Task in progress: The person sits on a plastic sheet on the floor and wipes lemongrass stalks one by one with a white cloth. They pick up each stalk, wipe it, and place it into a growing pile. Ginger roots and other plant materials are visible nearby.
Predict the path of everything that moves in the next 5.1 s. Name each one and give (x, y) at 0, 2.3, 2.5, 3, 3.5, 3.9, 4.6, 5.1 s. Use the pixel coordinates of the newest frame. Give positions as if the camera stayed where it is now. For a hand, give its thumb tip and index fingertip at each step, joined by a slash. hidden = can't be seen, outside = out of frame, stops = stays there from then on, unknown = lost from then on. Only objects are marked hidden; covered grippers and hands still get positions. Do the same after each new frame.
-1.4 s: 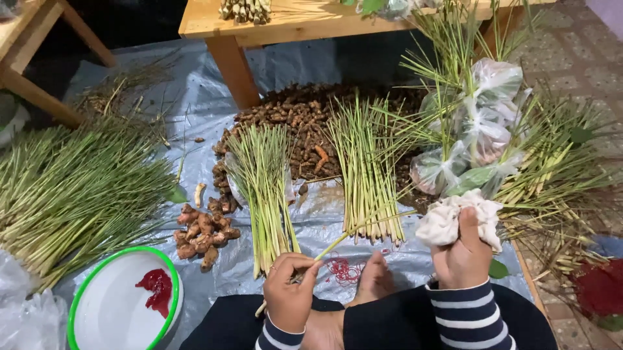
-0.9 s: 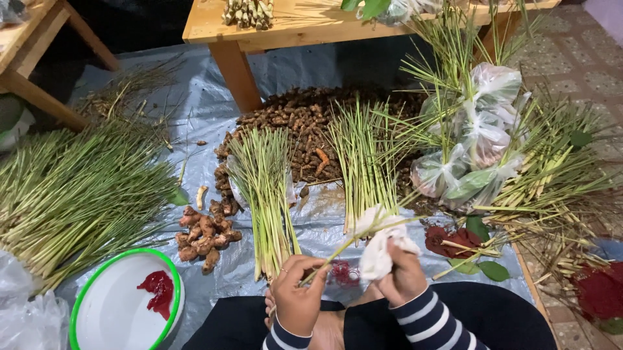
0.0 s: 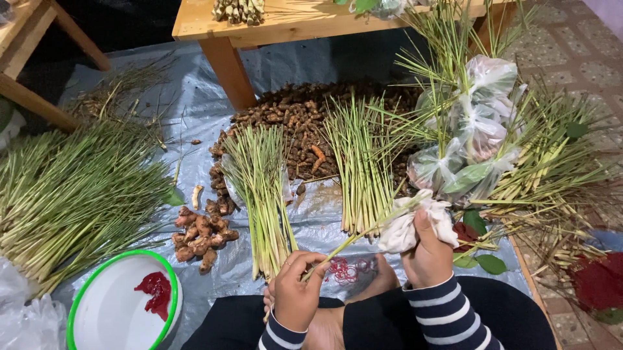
white cloth: (415, 224) (321, 273) (306, 297) (326, 296) (317, 304) (335, 285) (305, 275) (340, 260)
lemongrass stalk: (350, 240) (290, 232) (249, 237) (237, 247) (267, 247) (245, 244) (238, 223) (214, 243)
left hand: (326, 262)/(327, 259) (294, 242)/(297, 237) (257, 247)/(263, 243) (257, 257)/(252, 244) (284, 258)/(281, 246) (260, 252)/(261, 242) (284, 248)/(283, 241) (245, 247)/(243, 242)
right hand: (423, 211)/(419, 229) (333, 284)/(318, 268) (303, 298)/(294, 278) (326, 298)/(317, 287) (311, 294)/(310, 298) (333, 274)/(331, 289) (297, 286)/(299, 255) (333, 255)/(339, 264)

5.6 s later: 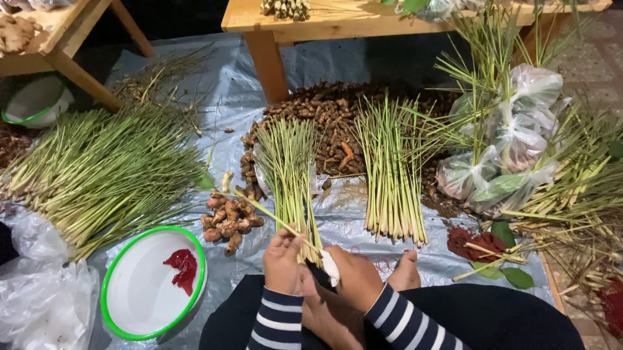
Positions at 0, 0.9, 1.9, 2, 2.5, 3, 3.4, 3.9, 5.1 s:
white cloth: (330, 267) (460, 226) (457, 224) (457, 225) (458, 224) (481, 214) (483, 216) (477, 215) (379, 257)
lemongrass stalk: hidden hidden hidden hidden hidden hidden hidden (399, 173) (306, 200)
left hand: (302, 239)/(298, 228) (309, 213)/(300, 193) (302, 217)/(304, 205) (306, 215)/(305, 205) (315, 207)/(309, 198) (375, 195)/(378, 192) (418, 217)/(400, 209) (406, 207)/(401, 206) (362, 245)/(362, 243)
right hand: (332, 273)/(326, 257) (459, 215)/(456, 211) (455, 213)/(450, 211) (455, 214)/(452, 212) (456, 213)/(454, 210) (481, 203)/(473, 206) (491, 200)/(480, 202) (485, 197)/(473, 199) (373, 282)/(379, 249)

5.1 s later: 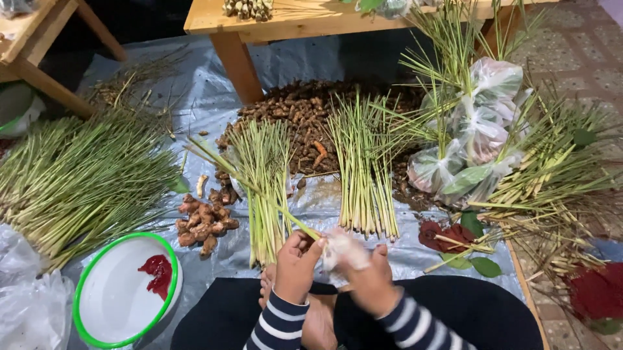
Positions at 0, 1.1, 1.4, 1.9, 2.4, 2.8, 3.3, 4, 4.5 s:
white cloth: (343, 253) (339, 249) (327, 266) (358, 244) (325, 267) (348, 251) (352, 243) (357, 243) (404, 223)
lemongrass stalk: (267, 199) (248, 216) (261, 212) (254, 216) (264, 205) (359, 183) (367, 187) (372, 194) (408, 211)
left hand: (322, 242)/(323, 240) (302, 243)/(296, 236) (309, 245)/(304, 239) (293, 238)/(292, 227) (307, 245)/(308, 238) (322, 252)/(323, 254) (343, 267)/(347, 265) (345, 273)/(334, 271) (363, 296)/(355, 286)
right hand: (336, 277)/(343, 244) (338, 256)/(330, 243) (325, 267)/(323, 256) (363, 232)/(367, 256) (318, 262)/(320, 276) (350, 237)/(346, 264) (347, 233)/(339, 240) (351, 235)/(341, 242) (405, 211)/(391, 219)

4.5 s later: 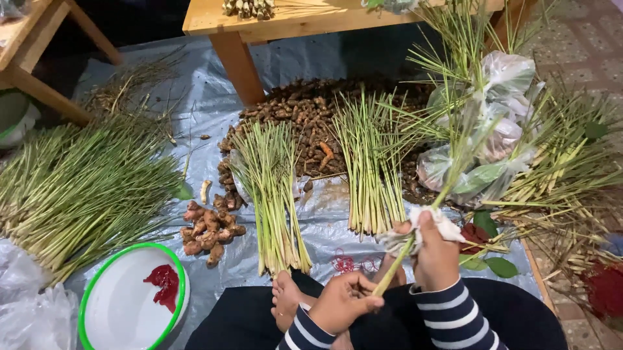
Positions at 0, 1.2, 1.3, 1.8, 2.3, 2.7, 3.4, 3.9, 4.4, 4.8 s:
white cloth: (424, 227) (411, 239) (389, 245) (426, 220) (366, 249) (351, 256) (374, 253) (392, 240) (365, 250) (367, 246)
lemongrass stalk: (428, 214) (417, 216) (394, 218) (362, 218) (353, 230) (354, 244) (367, 243) (356, 248) (364, 251) (365, 251)
left hand: (384, 304)/(375, 293) (367, 299)/(375, 285) (367, 280)/(373, 271) (349, 264)/(362, 259) (346, 264)/(353, 275) (347, 267)/(354, 266) (345, 268)/(354, 256) (344, 268)/(348, 255) (350, 272)/(350, 259) (348, 271)/(349, 258)
right hand: (426, 214)/(410, 222) (399, 232)/(387, 241) (381, 238)/(370, 245) (428, 213)/(426, 219) (376, 275)/(375, 261) (361, 252)/(358, 236) (377, 242)/(378, 240) (400, 241)/(404, 230) (374, 251)/(367, 247) (375, 254)/(367, 239)

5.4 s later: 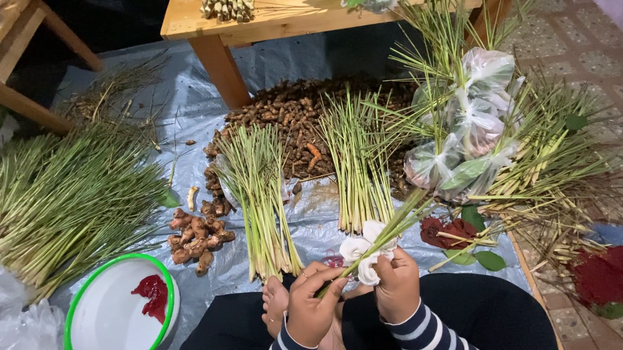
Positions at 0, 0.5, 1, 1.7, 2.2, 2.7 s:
white cloth: (367, 253) (412, 223) (387, 225) (364, 254) (403, 235) (405, 240)
lemongrass stalk: (362, 259) (357, 260) (334, 248) (354, 260) (359, 252) (365, 255)
left hand: (344, 278)/(344, 266) (338, 279)/(343, 269) (327, 269)/(327, 255) (341, 278)/(341, 268) (340, 277)/(341, 268) (344, 280)/(345, 272)
right hand: (376, 252)/(367, 250) (419, 228)/(413, 229) (390, 227)/(377, 212) (354, 264)/(354, 248) (382, 247)/(395, 227) (381, 246)/(391, 227)

